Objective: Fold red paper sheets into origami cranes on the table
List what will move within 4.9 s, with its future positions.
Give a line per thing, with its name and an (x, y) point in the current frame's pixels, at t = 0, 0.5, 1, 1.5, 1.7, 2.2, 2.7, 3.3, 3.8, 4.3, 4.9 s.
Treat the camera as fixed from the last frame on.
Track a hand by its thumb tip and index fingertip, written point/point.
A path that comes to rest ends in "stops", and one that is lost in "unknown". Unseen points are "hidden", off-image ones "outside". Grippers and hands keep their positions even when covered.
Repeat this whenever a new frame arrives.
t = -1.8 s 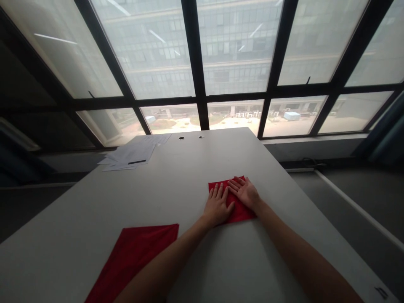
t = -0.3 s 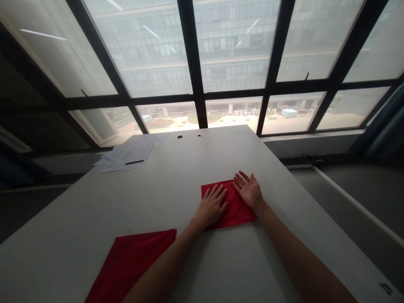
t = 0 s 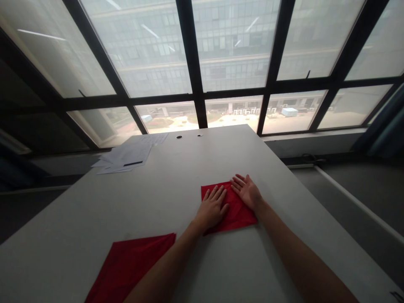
small red square paper sheet: (227, 205) (226, 205) (225, 202) (224, 201) (224, 202) (223, 198) (222, 196) (223, 193) (224, 192) (224, 193) (229, 197)
left hand: (229, 206)/(228, 190) (230, 207)/(226, 189) (230, 198)/(234, 192) (202, 184)/(208, 181) (196, 182)/(203, 177) (202, 184)/(208, 182) (202, 183)/(212, 182) (218, 194)/(219, 182) (223, 200)/(221, 186) (223, 200)/(221, 186) (227, 205)/(227, 190)
right hand: (246, 176)/(238, 176) (246, 174)/(233, 176) (253, 173)/(243, 172) (250, 175)/(243, 174) (256, 171)/(245, 170) (242, 179)/(238, 177) (242, 178)/(240, 176) (245, 178)/(242, 176) (256, 175)/(249, 171) (267, 175)/(256, 169) (266, 172)/(255, 167)

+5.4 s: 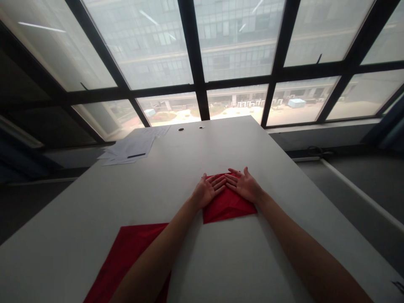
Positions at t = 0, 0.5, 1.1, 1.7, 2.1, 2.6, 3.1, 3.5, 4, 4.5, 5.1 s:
small red square paper sheet: (227, 195) (226, 192) (226, 192) (227, 192) (228, 197) (228, 204) (239, 217) (242, 215) (246, 222) (247, 224) (249, 227)
left hand: (206, 171)/(220, 174) (222, 188)/(221, 176) (222, 188)/(221, 176) (217, 183)/(215, 172) (217, 194)/(216, 182) (226, 212)/(223, 193) (235, 226)/(231, 199) (237, 226)/(234, 202) (237, 231)/(238, 204) (238, 234)/(239, 206) (237, 236)/(240, 207)
right hand: (245, 166)/(230, 168) (253, 166)/(239, 165) (255, 165)/(244, 164) (243, 166)/(232, 168) (244, 169)/(233, 172) (250, 178)/(238, 180) (260, 187)/(246, 190) (271, 181)/(261, 181) (274, 191)/(259, 191) (285, 187)/(268, 184) (270, 196)/(256, 196)

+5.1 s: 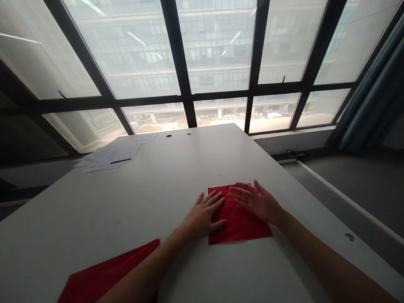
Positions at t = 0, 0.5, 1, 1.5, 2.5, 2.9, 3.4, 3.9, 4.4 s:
small red square paper sheet: (236, 212) (233, 217) (229, 230) (228, 230) (230, 217) (230, 217) (224, 210) (224, 209) (229, 195)
left hand: (226, 223)/(227, 197) (221, 202)/(225, 191) (220, 201)/(232, 206) (216, 198)/(227, 198) (209, 192)/(220, 191) (205, 189)/(214, 184) (205, 189)/(213, 187) (208, 190)/(217, 188) (217, 196)/(230, 200)
right hand: (252, 181)/(240, 183) (255, 178)/(249, 175) (245, 183)/(236, 184) (244, 183)/(235, 186) (245, 185)/(236, 187) (242, 187)/(235, 188) (240, 195)/(230, 204) (248, 187)/(238, 192) (245, 186)/(238, 187)

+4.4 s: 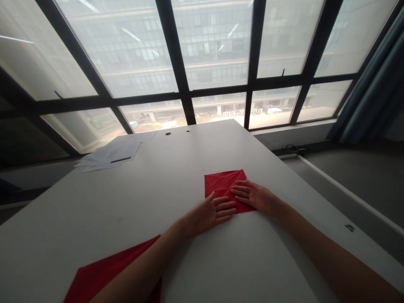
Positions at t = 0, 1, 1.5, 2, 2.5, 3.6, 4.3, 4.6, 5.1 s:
small red square paper sheet: (229, 191) (233, 204) (233, 204) (233, 206) (232, 218) (230, 210) (230, 206) stops
left hand: (216, 192)/(230, 195) (225, 211)/(228, 193) (225, 212)/(228, 193) (226, 213)/(229, 194) (216, 191)/(225, 189) (205, 185)/(210, 183) (223, 207)/(226, 190) (222, 206)/(225, 192) (217, 191)/(227, 192)
right hand: (244, 182)/(238, 183) (259, 172)/(250, 171) (253, 173)/(238, 177) (255, 172)/(240, 174) (250, 174)/(237, 177) (253, 173)/(239, 176) (248, 176)/(238, 179) (263, 168)/(253, 168) (245, 177)/(233, 184)

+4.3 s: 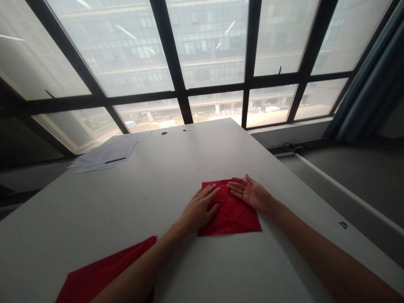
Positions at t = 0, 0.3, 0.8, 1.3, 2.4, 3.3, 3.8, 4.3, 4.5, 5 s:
small red square paper sheet: (227, 205) (227, 205) (227, 204) (216, 194) (225, 199) (225, 197) (227, 196) (226, 195) (225, 193) (227, 200)
left hand: (219, 206)/(222, 190) (218, 205)/(222, 192) (212, 191)/(223, 191) (202, 186)/(211, 184) (217, 205)/(219, 191) (215, 201)/(216, 191) (211, 196)/(213, 196) (209, 194)/(211, 196) (208, 194)/(210, 196) (211, 196)/(214, 198)
right hand: (244, 175)/(234, 178) (259, 167)/(249, 167) (241, 176)/(229, 183) (241, 177)/(233, 183) (236, 193)/(233, 183) (236, 195)/(234, 194) (242, 188)/(240, 189) (244, 188)/(243, 189) (244, 184)/(243, 185) (238, 195)/(231, 194)

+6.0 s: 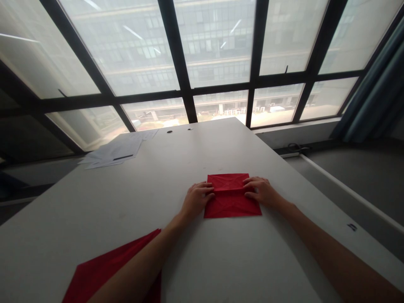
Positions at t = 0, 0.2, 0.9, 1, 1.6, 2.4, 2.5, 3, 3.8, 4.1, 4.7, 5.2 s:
left hand: (214, 193)/(216, 189) (212, 192)/(214, 194) (215, 191)/(216, 189) (216, 194)/(218, 185) (218, 198)/(220, 191) (217, 197)/(219, 193) (216, 196)/(218, 194) (215, 193)/(217, 193) (213, 191)/(216, 193) (217, 195)/(219, 197) (217, 194)/(220, 193) (215, 195)/(219, 190)
right hand: (246, 193)/(243, 190) (248, 187)/(246, 188) (247, 192)/(240, 191) (247, 192)/(240, 191) (242, 195)/(240, 193) (241, 194)/(240, 191) (242, 191)/(242, 194) (247, 188)/(245, 190) (251, 182)/(245, 184) (239, 191)/(236, 193) (238, 199)/(234, 192) (244, 193)/(242, 191)

